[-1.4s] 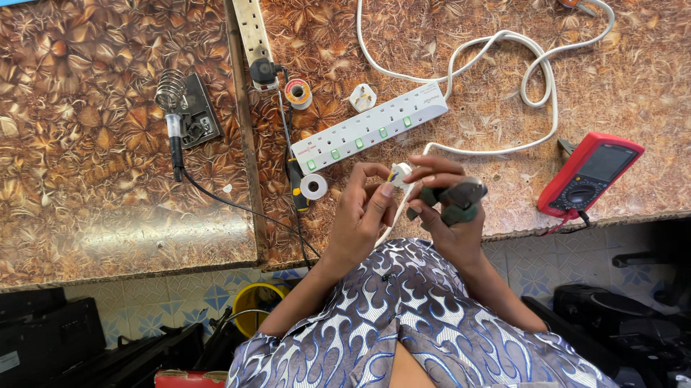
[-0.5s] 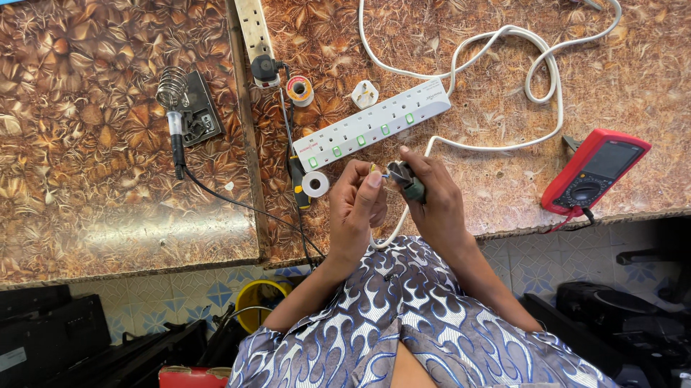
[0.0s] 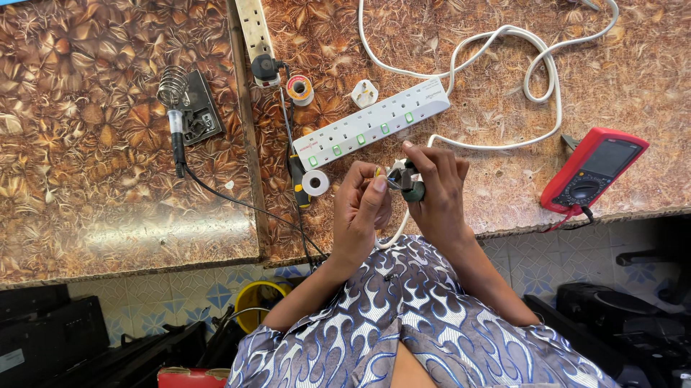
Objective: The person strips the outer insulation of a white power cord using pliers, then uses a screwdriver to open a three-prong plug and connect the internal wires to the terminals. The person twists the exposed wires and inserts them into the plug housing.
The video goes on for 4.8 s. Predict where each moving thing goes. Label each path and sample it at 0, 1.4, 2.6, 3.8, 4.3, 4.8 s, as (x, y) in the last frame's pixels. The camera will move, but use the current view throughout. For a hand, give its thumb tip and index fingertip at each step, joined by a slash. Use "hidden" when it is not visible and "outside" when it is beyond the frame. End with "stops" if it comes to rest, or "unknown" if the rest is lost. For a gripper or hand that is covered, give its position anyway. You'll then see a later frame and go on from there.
green-handled cutting pliers: (408, 182) (408, 201) (419, 220) (428, 210) (434, 234) (524, 186)
white power cord: (435, 136) (472, 162) (439, 149) (453, 139) (452, 151) (445, 150)
left hand: (380, 179)/(391, 181) (381, 192)/(410, 211) (395, 203)/(407, 225) (402, 206)/(417, 239) (416, 219)/(414, 248) (374, 186)/(391, 188)
right hand: (401, 173)/(404, 142) (414, 175)/(407, 143) (396, 215)/(392, 189) (420, 188)/(408, 159) (397, 220)/(399, 194) (498, 159)/(512, 127)

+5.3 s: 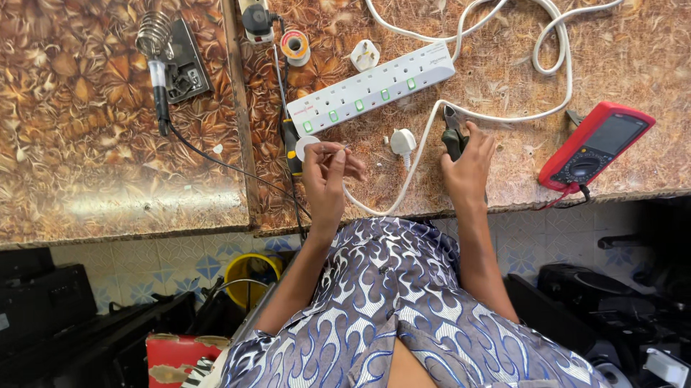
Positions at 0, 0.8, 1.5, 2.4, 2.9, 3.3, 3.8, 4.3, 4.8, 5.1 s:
green-handled cutting pliers: (455, 140) (443, 116) stops
white three-prong plug: (365, 55) (372, 49) (374, 83) (359, 121) (354, 121) (360, 118) (368, 130) (336, 138) (360, 168) (369, 166)
flat white slotted plug cover: hidden hidden (386, 93) (371, 130) (370, 130) (380, 123) (381, 128) (357, 136) (371, 131) (369, 127)
left hand: (341, 152)/(340, 147) (381, 63)/(362, 35) (381, 108)/(373, 68) (360, 141)/(355, 108) (360, 138)/(348, 106) (369, 143)/(352, 111) (380, 148)/(359, 118) (344, 154)/(326, 122) (349, 159)/(357, 155) (353, 156)/(357, 144)
right hand: (449, 157)/(468, 124) (405, 113)/(407, 93) (381, 95)/(380, 66) (358, 148)/(366, 104) (365, 139)/(363, 102) (375, 124)/(377, 105) (387, 119)/(391, 121) (365, 128)/(365, 126) (375, 124)/(371, 119) (392, 113)/(386, 105)

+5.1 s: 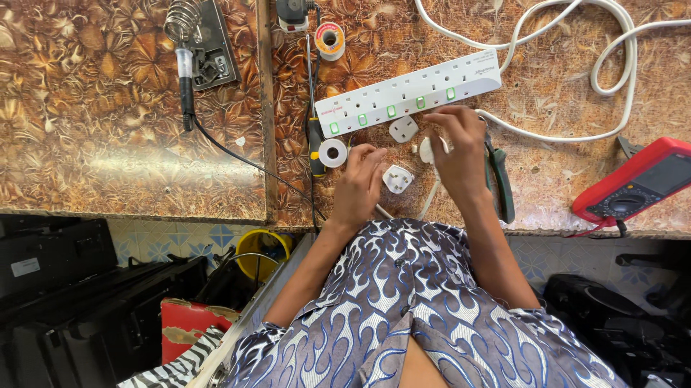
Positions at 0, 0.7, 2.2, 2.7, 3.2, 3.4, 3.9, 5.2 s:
white three-prong plug: (397, 179) (390, 182) (279, 171) (303, 155) (300, 163) (293, 161) (287, 168) (303, 161)
black and yellow screwdriver: (314, 125) (314, 125) (282, 113) (458, 175) (416, 164) (407, 169) (409, 177) (421, 166)
left hand: (382, 167)/(387, 153) (352, 166)/(328, 134) (248, 159)/(288, 145) (279, 139)/(308, 139) (278, 149)/(305, 145) (269, 146)/(295, 144) (267, 157)/(286, 154) (284, 143)/(304, 146)
right hand: (430, 127)/(425, 118) (396, 203)/(386, 167) (308, 141)/(291, 142) (503, 188)/(605, 182) (451, 175)/(537, 145) (447, 191)/(498, 158) (469, 193)/(454, 165) (493, 181)/(478, 150)

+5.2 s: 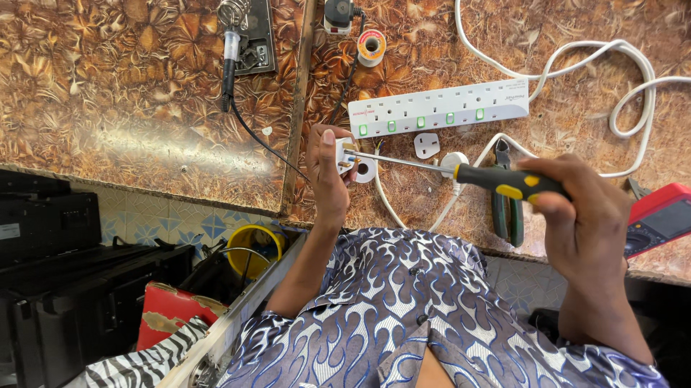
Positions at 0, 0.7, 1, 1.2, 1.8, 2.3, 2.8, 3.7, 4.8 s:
white three-prong plug: (344, 155) (362, 157) (366, 156) (373, 160) (388, 162) (397, 156) (404, 129) (400, 136) (390, 140)
black and yellow screwdriver: (470, 175) (478, 191) (480, 186) (488, 175) (502, 184) (507, 178) (515, 171) (512, 195) (470, 225)
left hand: (329, 135)/(346, 142) (353, 135)/(360, 140) (356, 134)/(365, 143) (368, 139)/(370, 144) (370, 135)/(393, 149) (393, 134)/(400, 141) (428, 130)/(411, 117) (389, 109)/(407, 122) (370, 111)/(398, 122)
right hand: (544, 196)/(522, 167) (560, 207)/(539, 192) (552, 200)/(542, 179) (535, 211)/(550, 187) (547, 223)/(564, 197) (555, 195)/(560, 182) (556, 183)/(554, 180) (571, 225)/(566, 217) (501, 285)/(489, 291)

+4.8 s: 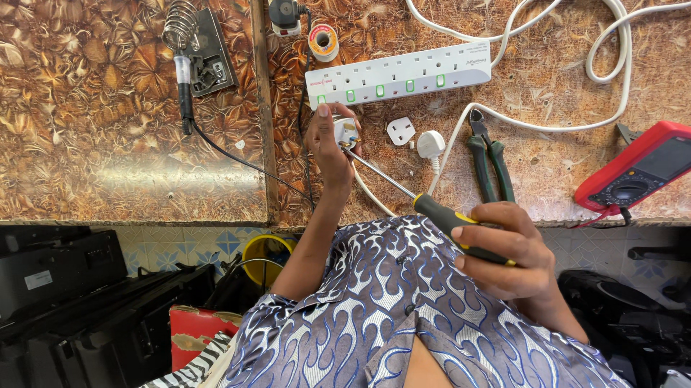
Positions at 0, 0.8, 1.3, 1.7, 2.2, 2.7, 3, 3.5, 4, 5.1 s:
white three-prong plug: (345, 134) (336, 131) (334, 130) (335, 132) (336, 130) (337, 129) (334, 129) (340, 129) (345, 130) (368, 115)
black and yellow screwdriver: (428, 207) (431, 184) (433, 191) (442, 185) (444, 183) (445, 179) (438, 187) (451, 180) (466, 179) (487, 157)
left hand: (319, 109)/(351, 114) (311, 113)/(339, 116) (306, 114)/(336, 116) (305, 118)/(335, 115) (305, 116)/(337, 114) (305, 116)/(337, 113) (303, 115)/(335, 113) (309, 114)/(341, 113) (316, 110)/(348, 113) (362, 91)/(375, 105)
right hand: (465, 262)/(455, 270) (483, 224)/(478, 193) (479, 236)/(483, 229) (494, 220)/(488, 218) (508, 222)/(502, 188) (500, 221)/(496, 216) (482, 221)/(475, 229) (511, 222)/(526, 189) (519, 209)/(540, 199) (537, 173)/(548, 167)

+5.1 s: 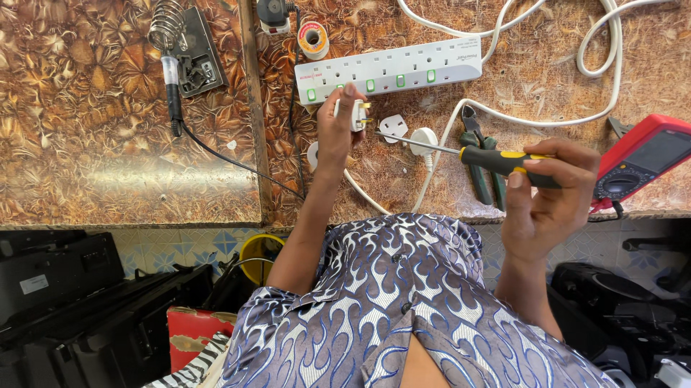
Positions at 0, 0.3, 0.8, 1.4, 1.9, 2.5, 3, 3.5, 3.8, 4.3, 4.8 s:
white three-prong plug: (357, 114) (357, 121) (360, 122) (361, 124) (359, 124) (349, 119) (346, 116) (350, 116) (360, 115) (360, 111) (374, 125)
black and yellow screwdriver: (474, 156) (475, 156) (471, 162) (475, 168) (473, 169) (446, 169) (441, 160) (450, 149) (456, 149) (485, 134) (506, 133)
left hand: (350, 91)/(364, 103) (340, 92)/(367, 105) (343, 94)/(365, 106) (346, 95)/(368, 108) (344, 95)/(368, 107) (335, 93)/(357, 105) (331, 91)/(352, 102) (336, 91)/(356, 102) (348, 86)/(367, 103) (389, 102)/(360, 104) (355, 94)/(348, 101)
right hand: (523, 172)/(534, 165) (529, 172)/(543, 168) (526, 176)/(543, 170) (530, 189)/(546, 184) (532, 191)/(547, 188) (479, 196)/(485, 171) (483, 188)/(469, 186) (489, 176)/(493, 156) (504, 163)/(500, 153) (538, 141)/(539, 138) (565, 131)/(559, 132)

